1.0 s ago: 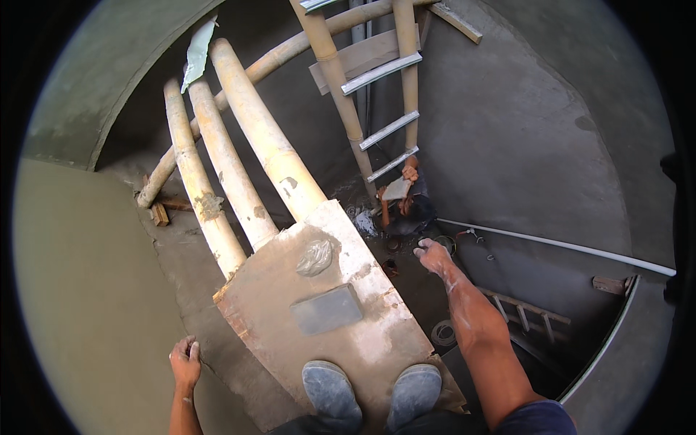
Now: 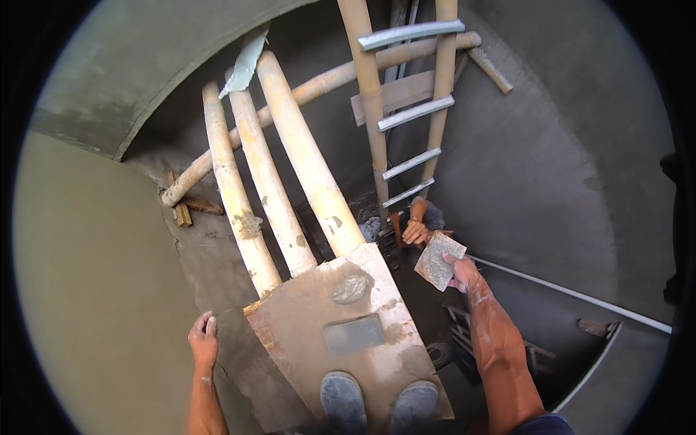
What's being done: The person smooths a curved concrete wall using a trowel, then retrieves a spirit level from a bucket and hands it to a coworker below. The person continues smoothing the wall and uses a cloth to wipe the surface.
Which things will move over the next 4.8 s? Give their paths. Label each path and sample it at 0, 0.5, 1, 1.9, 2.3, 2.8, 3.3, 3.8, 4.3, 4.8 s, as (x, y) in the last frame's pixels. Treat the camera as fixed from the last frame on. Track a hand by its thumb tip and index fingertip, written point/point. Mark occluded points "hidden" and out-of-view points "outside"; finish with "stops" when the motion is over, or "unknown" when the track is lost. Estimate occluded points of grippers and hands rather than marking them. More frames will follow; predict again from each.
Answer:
folded brown cement-bag paper: (439, 261) outside hidden hidden hidden hidden hidden hidden hidden hidden
left hand: (213, 320)/(213, 317) outside unknown
right hand: (442, 254)/(438, 254) outside unknown

